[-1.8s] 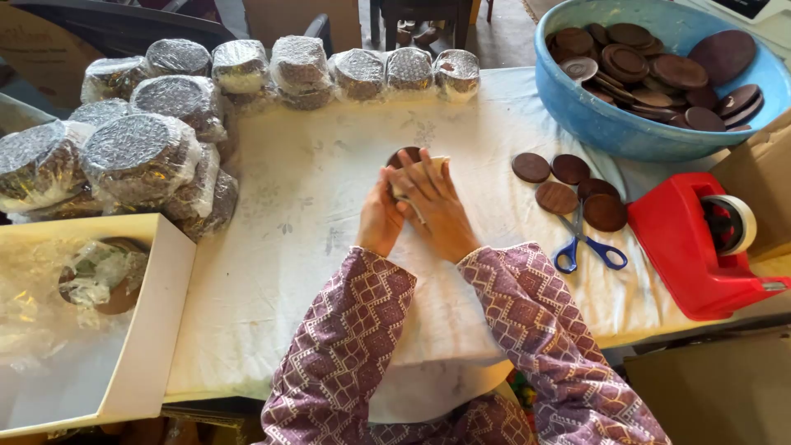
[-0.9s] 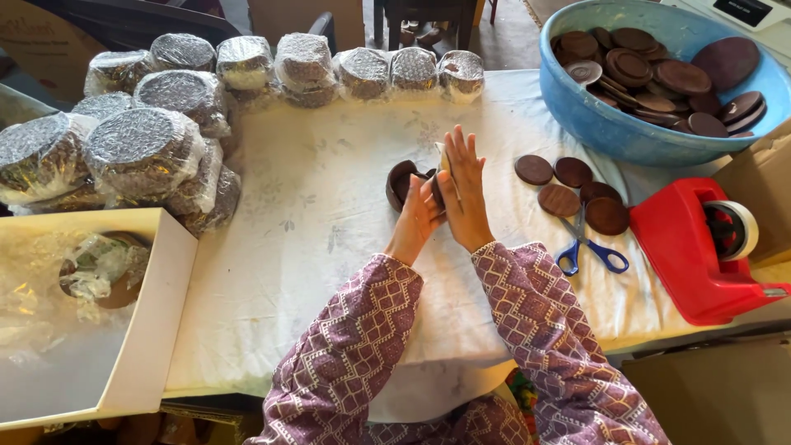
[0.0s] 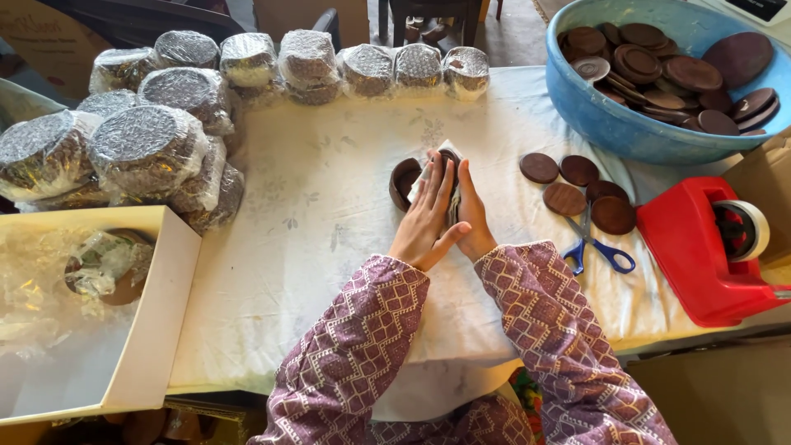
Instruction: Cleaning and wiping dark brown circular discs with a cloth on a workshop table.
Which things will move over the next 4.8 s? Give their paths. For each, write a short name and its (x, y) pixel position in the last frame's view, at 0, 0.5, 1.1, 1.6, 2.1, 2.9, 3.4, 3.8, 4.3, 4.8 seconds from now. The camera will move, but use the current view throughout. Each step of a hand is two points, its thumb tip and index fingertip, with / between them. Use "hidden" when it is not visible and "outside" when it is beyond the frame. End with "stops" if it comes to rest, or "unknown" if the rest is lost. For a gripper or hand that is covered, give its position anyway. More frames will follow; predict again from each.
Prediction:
cream wiping cloth: (440, 161) (465, 181) (421, 181) (421, 185) (422, 197) (455, 189) (456, 198) (451, 204) (460, 180) (446, 226)
dark brown wooden disc: (450, 173) (431, 180) (408, 169) (404, 167) (406, 162) (432, 178) (437, 180) (438, 187) (433, 185) (440, 186)
left hand: (468, 225)/(447, 161) (443, 205)/(438, 155) (397, 166)/(414, 160) (397, 168)/(395, 148) (412, 175)/(390, 145) (445, 206)/(432, 151) (449, 207)/(432, 148) (455, 214)/(442, 157) (448, 210)/(442, 161) (455, 213)/(445, 161)
right hand: (469, 164)/(436, 153) (446, 170)/(450, 163) (422, 193)/(413, 155) (420, 194)/(410, 156) (434, 186)/(417, 166) (452, 170)/(448, 163) (452, 173)/(442, 171) (460, 167)/(431, 171) (450, 170)/(449, 163) (461, 162)/(427, 161)

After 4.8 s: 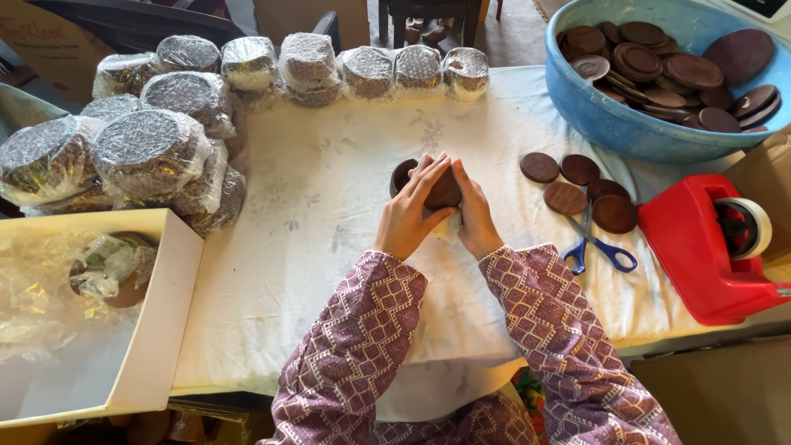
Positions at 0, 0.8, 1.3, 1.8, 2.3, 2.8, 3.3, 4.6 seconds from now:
cream wiping cloth: (447, 225) (436, 185) (469, 167) (471, 173) (479, 178) (511, 181) (513, 193) (445, 209)
dark brown wooden disc: (441, 185) (423, 169) (445, 178) (444, 183) (417, 175) (420, 185) stops
dark brown wooden disc: (565, 199) (565, 199) (565, 199) (565, 199) (565, 199) (565, 199) (565, 199) (427, 180)
dark brown wooden disc: (540, 167) (540, 167) (540, 167) (540, 167) (540, 167) (542, 164) (520, 162) (521, 165)
left hand: (456, 213)/(446, 160) (424, 181)/(424, 160) (458, 206)/(458, 177) (453, 217)/(434, 156) (433, 198)/(407, 152) (433, 206)/(423, 185) (434, 198)/(420, 177) (417, 188)/(426, 185)
right hand: (462, 161)/(427, 161) (450, 169)/(437, 150) (458, 165)/(458, 152) (451, 166)/(456, 156) (484, 149)/(482, 154) (499, 167)/(519, 149) (499, 188)/(510, 170) (426, 202)/(430, 190)

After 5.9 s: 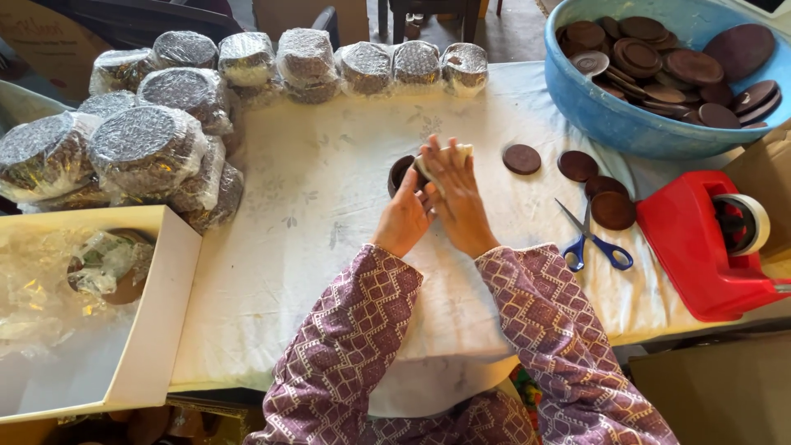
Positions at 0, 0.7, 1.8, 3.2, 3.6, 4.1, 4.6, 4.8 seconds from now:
cream wiping cloth: (445, 158) (451, 202) (444, 166) (445, 168) (455, 202) (464, 180) (457, 171) (460, 179)
dark brown wooden disc: (423, 177) (432, 169) (461, 177) (462, 189) (445, 180) (436, 181) stops
left hand: (408, 174)/(430, 165) (443, 194)/(409, 136) (459, 217)/(458, 160) (470, 214)/(469, 170) (458, 207)/(441, 154) (450, 204)/(438, 154) stops
right hand: (427, 183)/(424, 146) (450, 171)/(441, 169) (478, 165)/(464, 136) (486, 160)/(456, 156) (468, 165)/(442, 163) (447, 176)/(453, 173) (452, 170)/(437, 166) (452, 171)/(444, 174)

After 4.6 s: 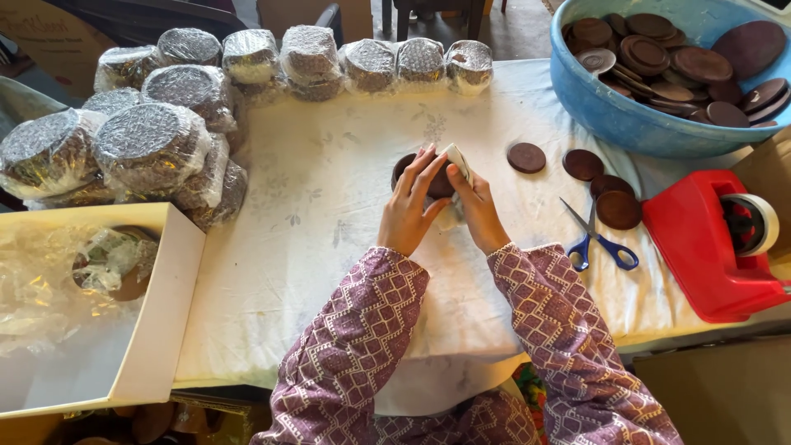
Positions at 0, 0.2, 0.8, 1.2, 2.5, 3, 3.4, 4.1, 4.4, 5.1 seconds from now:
cream wiping cloth: (457, 168) (461, 176) (470, 173) (458, 157) (484, 169) (489, 164) (504, 184) (498, 185) (509, 171) (474, 175)
dark brown wooden disc: (439, 177) (440, 178) (431, 178) (457, 177) (411, 162) (422, 180) (422, 180) (422, 180) (422, 180) hidden
dark brown wooden disc: (525, 157) (525, 157) (525, 157) (525, 157) (525, 157) (525, 157) (517, 162) (485, 188) (489, 187) (421, 185)
left hand: (450, 202)/(442, 155) (450, 204)/(438, 152) (423, 176)/(424, 164) (466, 213)/(452, 169) (427, 181)/(389, 139) (414, 185)/(409, 184) (402, 171)/(401, 154) (402, 170)/(401, 154) (395, 164)/(394, 151) (402, 172)/(413, 165)
right hand: (453, 167)/(438, 162) (452, 168)/(445, 171) (456, 168)/(458, 146) (461, 167)/(462, 137) (487, 153)/(486, 147) (490, 152)/(491, 143) (500, 173)/(512, 168) (474, 200)/(499, 174) (486, 187)/(508, 168) (462, 163)/(472, 154)

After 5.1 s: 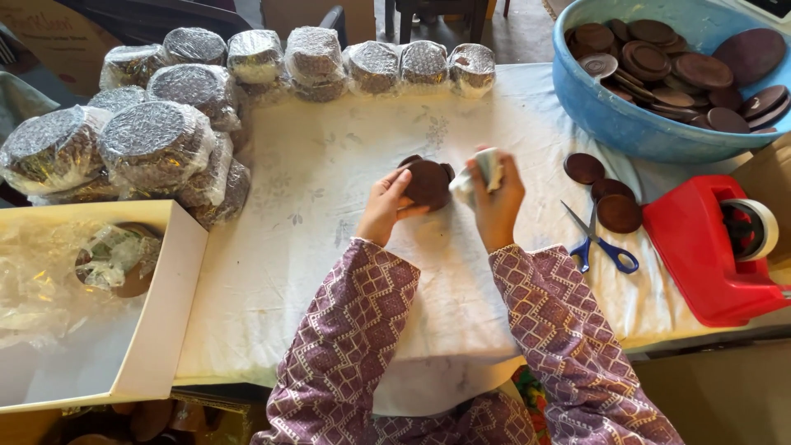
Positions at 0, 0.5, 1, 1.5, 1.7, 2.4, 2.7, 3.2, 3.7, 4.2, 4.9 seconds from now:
cream wiping cloth: (480, 174) (425, 196) (422, 195) (432, 186) (441, 170) (424, 184) (446, 176) (446, 175) (438, 181) (437, 179) (431, 181)
dark brown wooden disc: (426, 184) (432, 174) (414, 169) (418, 171) (422, 173) (422, 169) (427, 172) (427, 176) (423, 173) stops
left hand: (407, 172)/(418, 165) (405, 172)/(425, 171) (392, 165)/(407, 157) (399, 167)/(414, 160) (403, 167)/(418, 158) (399, 170)/(411, 159) (410, 167)/(421, 157) (416, 173)/(427, 161) (405, 170)/(417, 164) (398, 165)/(411, 158) (405, 169)/(415, 157)
right hand: (467, 163)/(478, 154) (427, 208)/(421, 184) (431, 214)/(415, 193) (434, 209)/(423, 187) (448, 193)/(436, 162) (423, 213)/(411, 187) (448, 192)/(440, 175) (447, 190)/(439, 156) (448, 196)/(428, 165) (451, 196)/(426, 161) (443, 203)/(418, 166)

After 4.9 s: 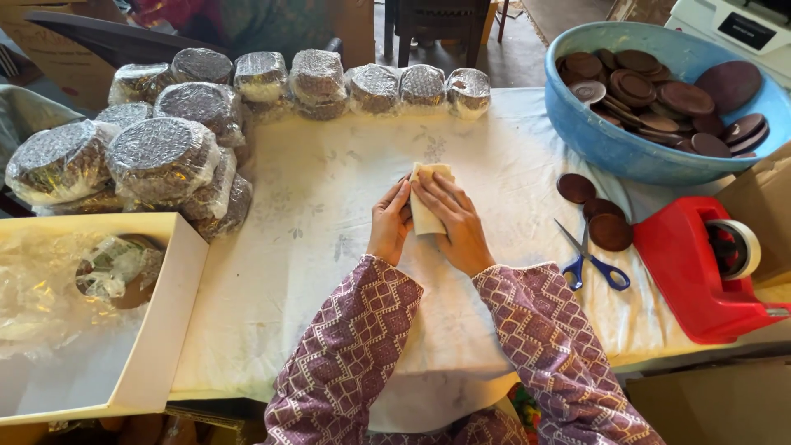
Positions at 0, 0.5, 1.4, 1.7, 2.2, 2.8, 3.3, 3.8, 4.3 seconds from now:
right hand: (441, 219)/(417, 183) (447, 214)/(426, 177) (438, 210)/(432, 188) (446, 206)/(435, 173) (434, 220)/(416, 204) (440, 228)/(408, 190) (444, 209)/(437, 171) (443, 208)/(435, 171) (437, 217)/(416, 199)

